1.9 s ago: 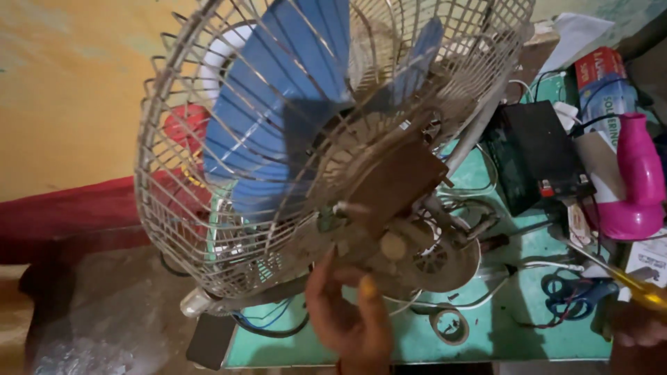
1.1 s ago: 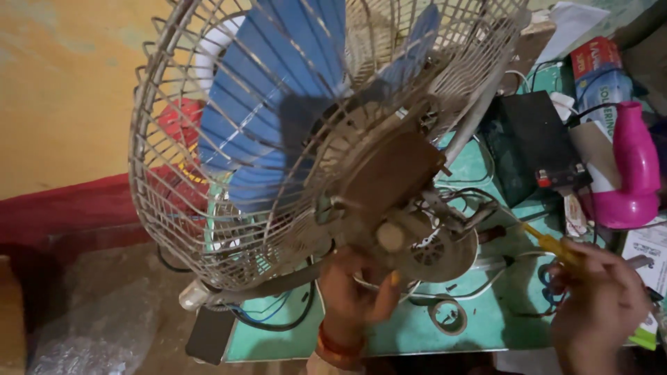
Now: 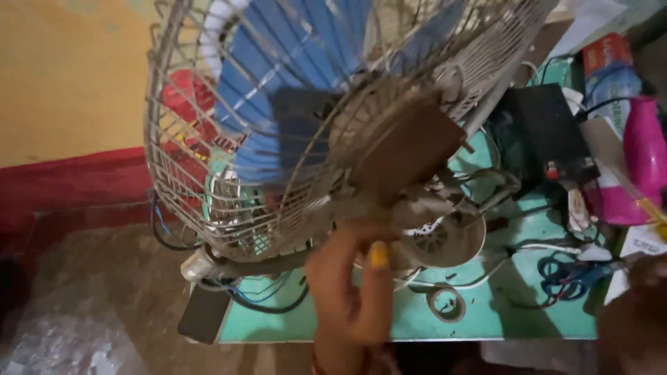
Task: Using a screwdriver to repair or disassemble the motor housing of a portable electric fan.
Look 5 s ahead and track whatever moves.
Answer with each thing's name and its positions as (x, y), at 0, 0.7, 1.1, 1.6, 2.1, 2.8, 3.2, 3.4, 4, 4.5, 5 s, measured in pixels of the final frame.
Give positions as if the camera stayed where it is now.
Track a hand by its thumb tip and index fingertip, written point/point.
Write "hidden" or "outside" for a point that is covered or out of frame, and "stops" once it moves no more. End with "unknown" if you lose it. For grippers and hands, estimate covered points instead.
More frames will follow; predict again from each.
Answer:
electric fan with blue blades and wire cage: (349, 112) (347, 126) (340, 125) (339, 128) (343, 120) (331, 122) (330, 124) (333, 129) (337, 136) stops
yellow-handled screwdriver: (545, 275) (534, 312) (499, 299) (513, 296) (516, 260) (519, 211) (522, 210) (522, 216) (516, 222) (518, 218) (520, 214)
left hand: (385, 243)/(386, 231) (411, 243)/(387, 238) (402, 244)/(382, 236) (401, 242)/(377, 232) (401, 240)/(379, 230) (388, 242)/(368, 232) (388, 243)/(368, 235) (388, 245)/(369, 235) (392, 238)/(370, 231) stops

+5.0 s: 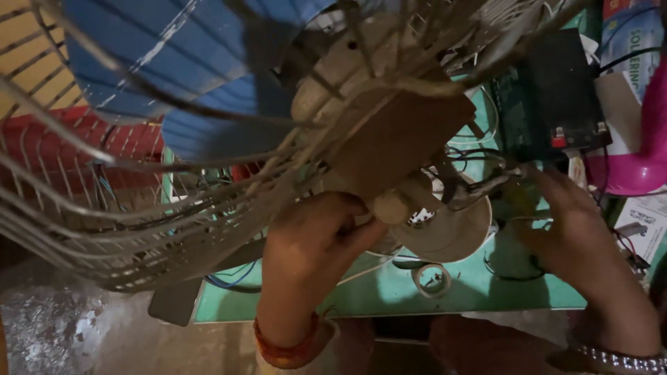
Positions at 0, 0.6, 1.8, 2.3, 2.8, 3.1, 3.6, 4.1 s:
yellow-handled screwdriver: (523, 190) (518, 194) (572, 164) (634, 167) (607, 135) (574, 138) (567, 137) (569, 129)
left hand: (386, 220)/(358, 211) (384, 223)/(356, 213) (385, 225)/(354, 217) (381, 225)/(353, 220) stops
right hand: (498, 241)/(523, 175) (519, 219)/(526, 184) (615, 185)/(608, 178) outside/(655, 204) (658, 189)/(652, 168) (631, 177)/(624, 154) (596, 184)/(624, 160) (587, 179)/(628, 150)

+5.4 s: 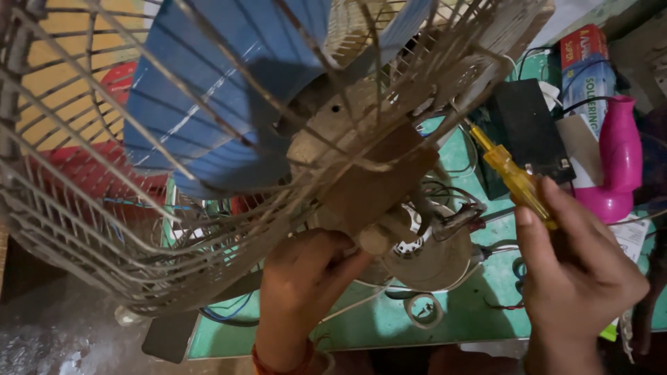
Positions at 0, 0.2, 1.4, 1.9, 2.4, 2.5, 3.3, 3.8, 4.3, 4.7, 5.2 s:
yellow-handled screwdriver: (504, 167) (531, 159) hidden hidden hidden (529, 230) (518, 227) (518, 224) (513, 223) (515, 229) (514, 232)
right hand: (523, 208)/(556, 181) (540, 205)/(570, 178) unknown

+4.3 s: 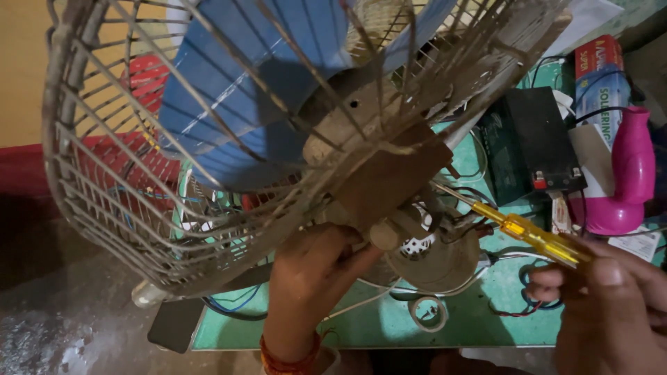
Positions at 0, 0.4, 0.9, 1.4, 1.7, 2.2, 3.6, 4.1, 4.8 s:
yellow-handled screwdriver: (521, 229) (523, 234) (523, 238) (524, 236) (527, 239) (528, 238) (535, 236) (516, 228) (521, 222)
right hand: (615, 265)/(584, 248) (607, 272)/(583, 247) (603, 277)/(584, 250) (596, 269)/(579, 244) (590, 272)/(574, 243) (595, 272)/(580, 246) (579, 255)/(568, 237) (533, 248)/(543, 224) (537, 239)/(544, 221)

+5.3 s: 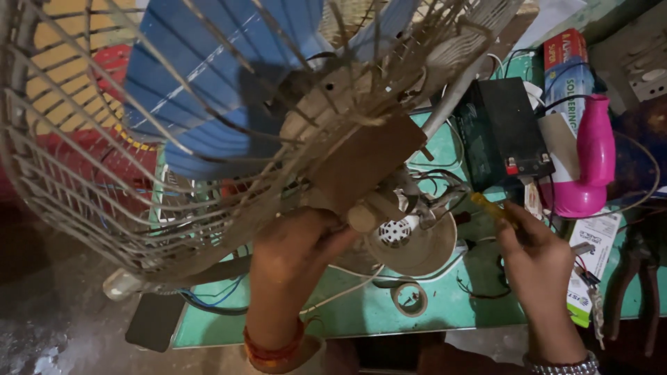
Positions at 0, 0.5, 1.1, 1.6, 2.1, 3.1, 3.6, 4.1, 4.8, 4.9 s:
electric fan with blue blades and wire cage: (302, 117) (302, 117) (302, 127) (310, 121) (310, 119) (309, 124) (308, 124) (310, 124) (307, 134) (307, 134)
yellow-handled screwdriver: (490, 207) (490, 207) (486, 206) (504, 201) (510, 212) (528, 243) (499, 246) (497, 225) (495, 200) (492, 201)
left hand: (354, 234)/(332, 226) (355, 235)/(332, 227) (354, 235)/(333, 228) (359, 235)/(337, 226) (360, 232)/(335, 230) (359, 233)/(333, 233) (359, 233)/(333, 233) (360, 233)/(333, 230) (354, 246)/(337, 238) (357, 246)/(337, 238)
right hand: (502, 225)/(512, 206) (505, 222)/(510, 203) (497, 225)/(504, 201) (518, 215)/(530, 199) unknown

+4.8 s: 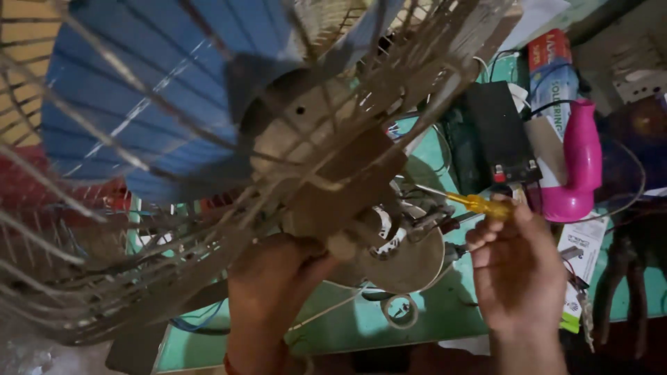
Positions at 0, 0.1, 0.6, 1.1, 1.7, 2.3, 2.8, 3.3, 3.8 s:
electric fan with blue blades and wire cage: (279, 141) (279, 141) (282, 143) (284, 142) (285, 139) (289, 142) (291, 143) (297, 141) (280, 140)
yellow-handled screwdriver: (477, 204) (475, 205) (470, 210) (493, 218) (427, 283) (418, 275) (429, 283) (427, 284) (436, 297)
left hand: (333, 258)/(314, 251) (335, 259)/(314, 251) (339, 255)/(317, 249) (340, 253)/(318, 249) (341, 249)/(322, 242) (343, 250)/(321, 246) (344, 250)/(320, 244) (352, 255)/(325, 245) (395, 252)/(394, 247)
right hand: (530, 209)/(503, 202) (521, 210)/(493, 202) (515, 213)/(489, 203) (541, 220)/(514, 217) (421, 240)/(426, 220) (423, 224)/(432, 216) (431, 238)/(442, 226) (426, 232)/(433, 228) (438, 237)/(425, 225)

